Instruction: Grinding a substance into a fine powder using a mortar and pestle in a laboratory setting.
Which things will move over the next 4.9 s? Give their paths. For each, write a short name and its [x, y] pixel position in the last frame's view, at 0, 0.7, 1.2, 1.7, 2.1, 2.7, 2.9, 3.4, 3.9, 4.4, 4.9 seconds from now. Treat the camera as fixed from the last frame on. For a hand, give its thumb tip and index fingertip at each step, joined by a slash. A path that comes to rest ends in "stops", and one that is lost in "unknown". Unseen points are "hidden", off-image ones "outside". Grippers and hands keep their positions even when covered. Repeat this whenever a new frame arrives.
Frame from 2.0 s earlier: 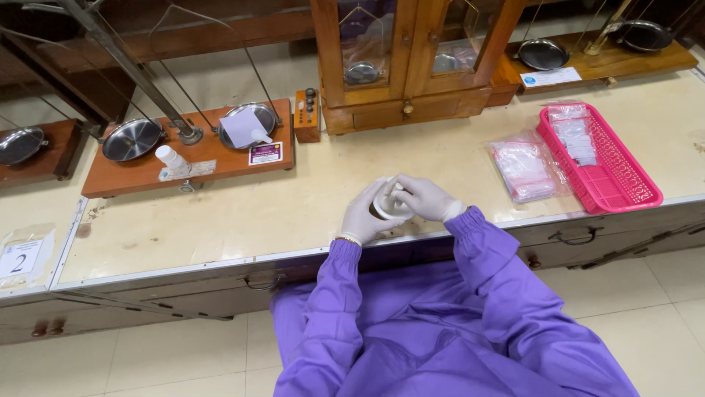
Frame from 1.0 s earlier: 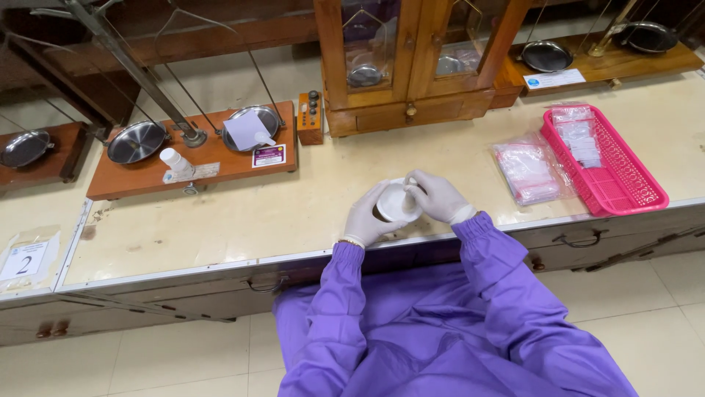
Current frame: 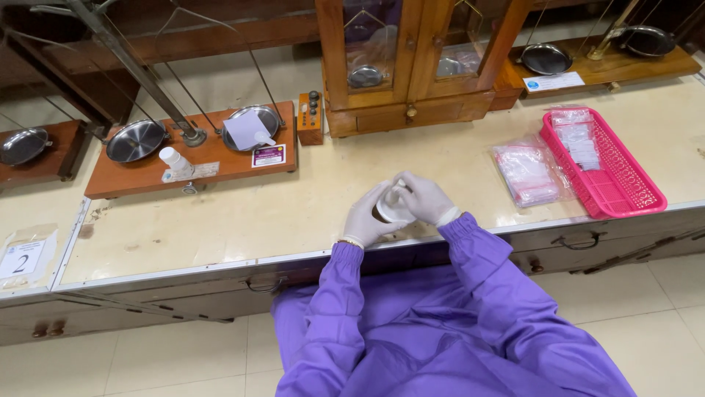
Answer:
off-white pestle: [395, 193] [416, 194] [411, 187] [403, 201] [393, 198] [398, 199] [414, 200] [411, 190] [408, 201] stops
right hand: [396, 190]/[395, 184] [414, 186]/[414, 181] [408, 180]/[409, 176] [403, 197]/[400, 191] [392, 195]/[390, 188] [397, 194]/[392, 190] [414, 188]/[409, 187] [405, 185]/[408, 178] [403, 196]/[401, 191] stops

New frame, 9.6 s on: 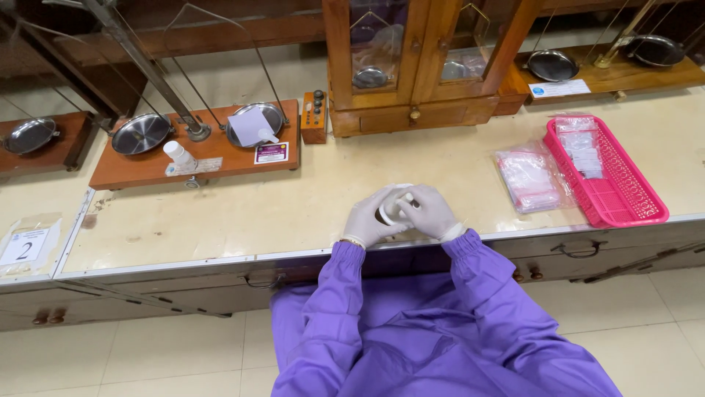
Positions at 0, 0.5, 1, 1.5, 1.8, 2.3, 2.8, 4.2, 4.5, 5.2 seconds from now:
off-white pestle: [400, 202] [402, 203] [412, 209] [415, 207] [407, 208] [415, 204] [405, 203] [402, 201] [415, 206] [405, 200]
right hand: [396, 202]/[396, 197] [399, 204]/[398, 197] [409, 205]/[409, 202] [412, 200]/[413, 197] [405, 205]/[405, 201] [411, 199]/[412, 195] [403, 203]/[402, 197] [401, 196]/[402, 191] [410, 198]/[418, 200] [404, 194]/[406, 192]

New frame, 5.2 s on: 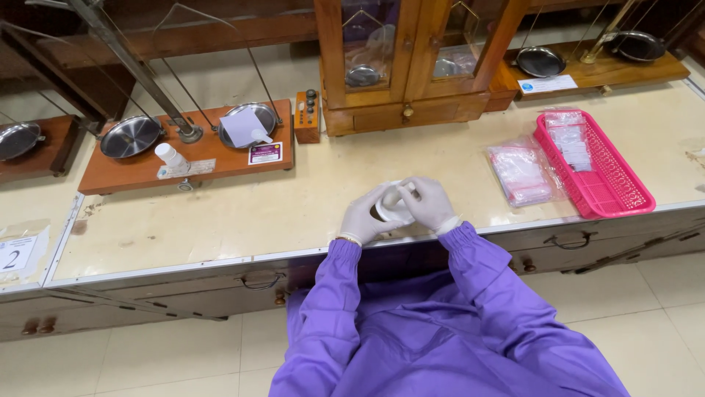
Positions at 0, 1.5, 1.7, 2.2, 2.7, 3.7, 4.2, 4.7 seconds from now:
off-white pestle: [399, 195] [410, 202] [404, 196] [400, 194] [404, 191] [398, 210] stops
right hand: [398, 189]/[399, 188] [406, 195]/[406, 192] [403, 196]/[400, 188] [401, 199]/[397, 189] [409, 187]/[405, 181] [398, 203]/[399, 200] stops

